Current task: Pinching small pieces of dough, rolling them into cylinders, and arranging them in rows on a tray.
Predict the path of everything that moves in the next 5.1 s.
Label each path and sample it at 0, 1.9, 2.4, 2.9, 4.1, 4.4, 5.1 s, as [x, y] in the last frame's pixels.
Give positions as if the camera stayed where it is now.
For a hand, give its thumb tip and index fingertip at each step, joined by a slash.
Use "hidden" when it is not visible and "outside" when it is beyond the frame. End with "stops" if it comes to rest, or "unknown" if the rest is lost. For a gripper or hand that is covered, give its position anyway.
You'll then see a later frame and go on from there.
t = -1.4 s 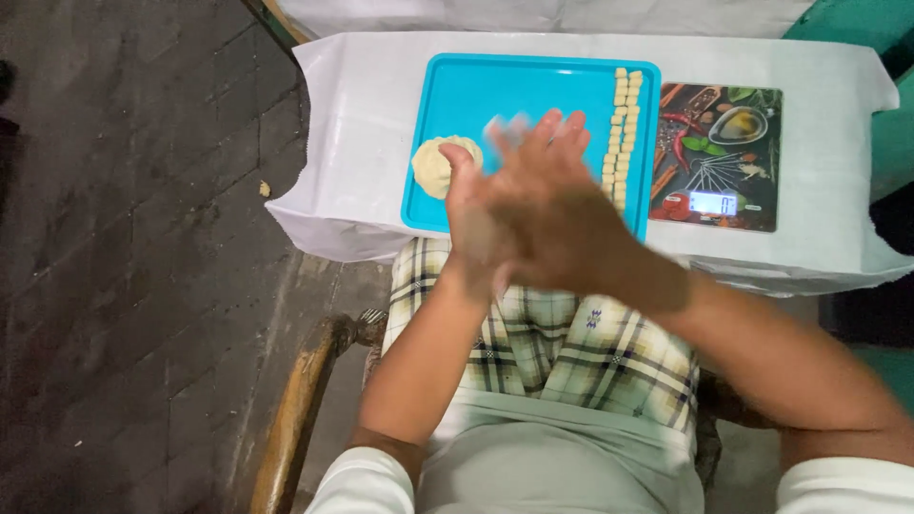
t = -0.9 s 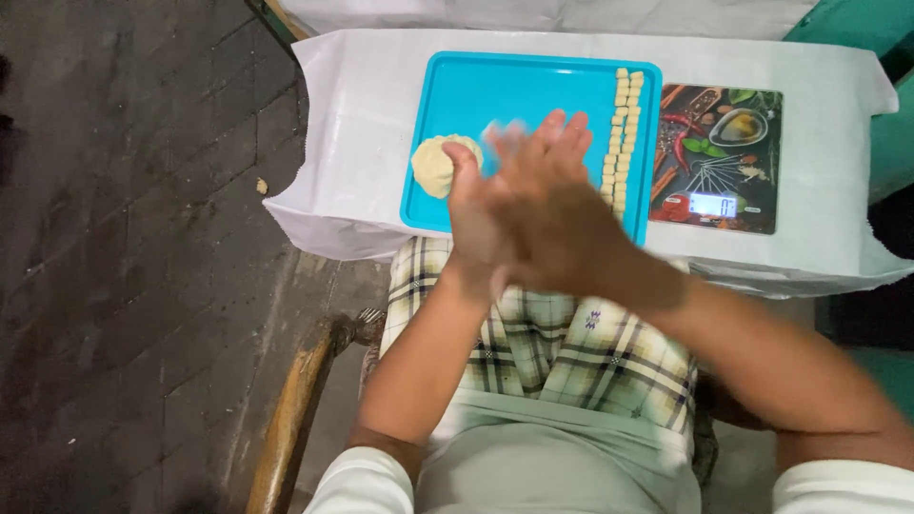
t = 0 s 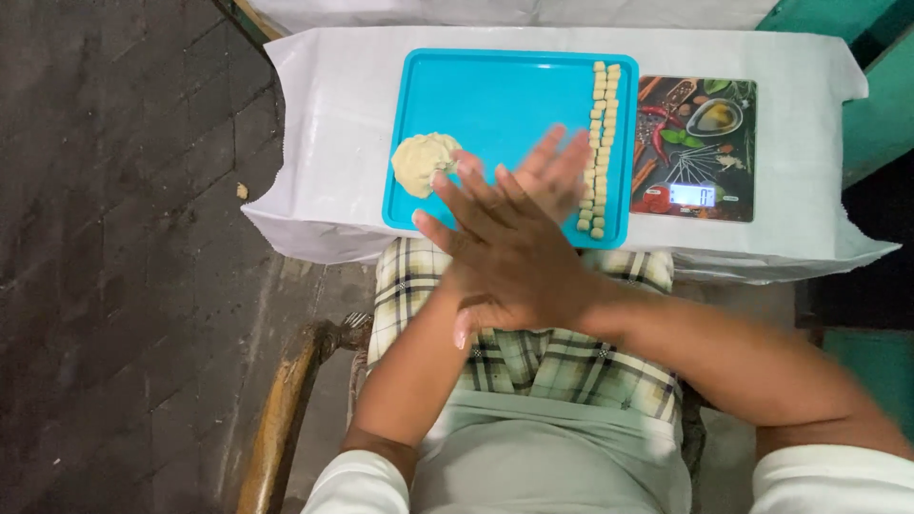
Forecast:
left hand: [467, 156]/[563, 128] [506, 169]/[575, 133] [487, 175]/[585, 156] [483, 166]/[573, 142] [462, 153]/[552, 118] [464, 167]/[576, 149] [449, 154]/[539, 122]
right hand: [459, 335]/[423, 214] [481, 251]/[469, 141] [491, 256]/[484, 123] [496, 237]/[493, 108] [469, 330]/[427, 204] [484, 253]/[482, 120] [464, 341]/[427, 213]

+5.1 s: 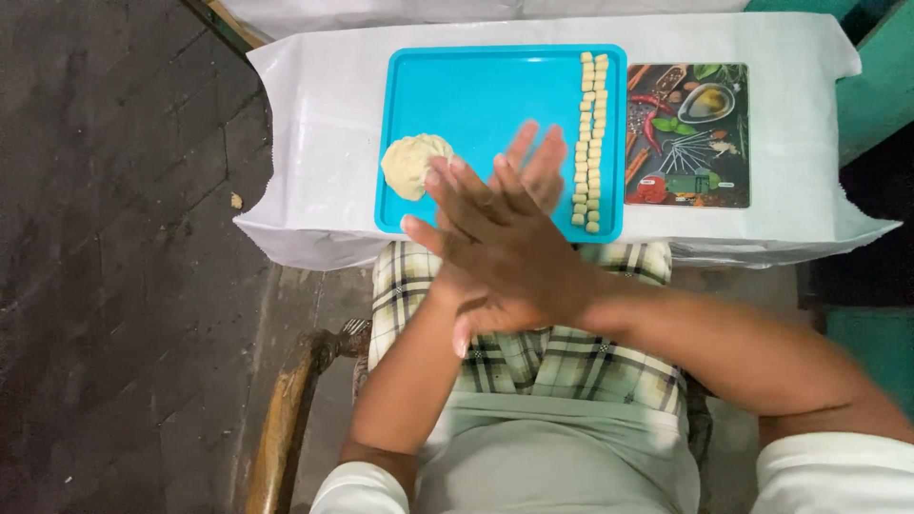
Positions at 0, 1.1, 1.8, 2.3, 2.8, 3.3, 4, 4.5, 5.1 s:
left hand: [433, 153]/[524, 115] [430, 159]/[518, 122] [468, 174]/[575, 161] [454, 185]/[560, 155] [442, 180]/[549, 146] [453, 186]/[562, 160] [460, 174]/[560, 128] [455, 169]/[541, 130] [449, 185]/[443, 85]
right hand: [458, 344]/[413, 215] [456, 333]/[416, 207] [477, 286]/[458, 127] [478, 288]/[456, 131] [482, 280]/[455, 126] [483, 285]/[461, 126] [465, 366]/[418, 216] [462, 349]/[431, 194] [588, 211]/[548, 56]

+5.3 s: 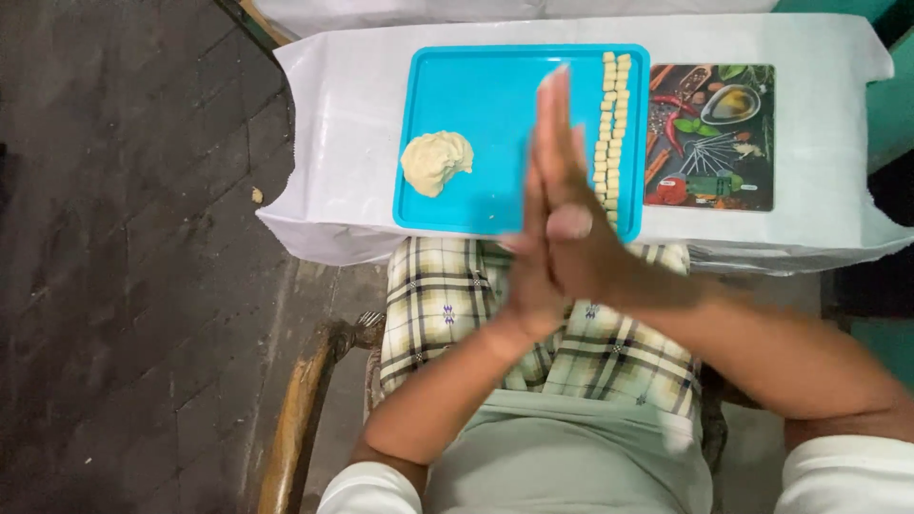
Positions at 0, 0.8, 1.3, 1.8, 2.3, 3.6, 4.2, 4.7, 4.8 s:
small pale dough piece: hidden [505, 188] [539, 174] [575, 170] [578, 196] [563, 227] [566, 236] hidden hidden
left hand: [498, 230]/[530, 128] [454, 156]/[532, 123] [515, 175]/[576, 183] [555, 155]/[603, 166] [572, 204]/[604, 196] [566, 229]/[573, 228] [569, 237]/[578, 232] stops
right hand: [541, 218]/[570, 62] [510, 186]/[504, 182] [533, 174]/[532, 162] [563, 179]/[569, 138] [564, 202]/[570, 169] [549, 249]/[545, 198] [554, 249]/[556, 222] [555, 242]/[541, 224] [557, 241]/[545, 228]

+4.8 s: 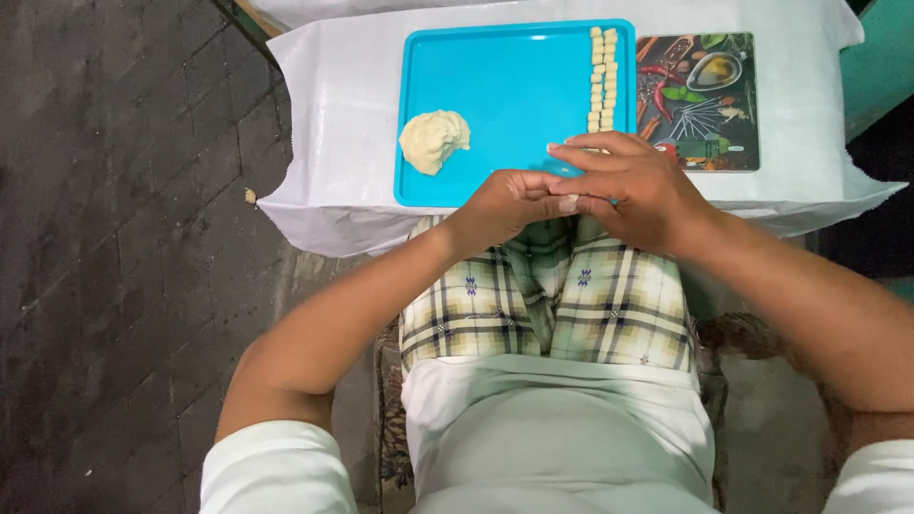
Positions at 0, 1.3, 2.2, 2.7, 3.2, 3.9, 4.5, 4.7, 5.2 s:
left hand: [581, 201]/[587, 194] [583, 222]/[590, 207] [584, 221]/[589, 212] [583, 223]/[589, 213] [581, 224]/[587, 213] [580, 220]/[588, 214] [578, 209]/[586, 206] [576, 201]/[584, 200] [575, 210]/[585, 200]
right hand: [565, 202]/[553, 189] [573, 211]/[557, 205] [579, 217]/[559, 211] [572, 227]/[552, 209] [568, 224]/[555, 213] [574, 218]/[552, 207] [569, 213]/[560, 195] [574, 202]/[562, 189] [572, 214]/[560, 195]

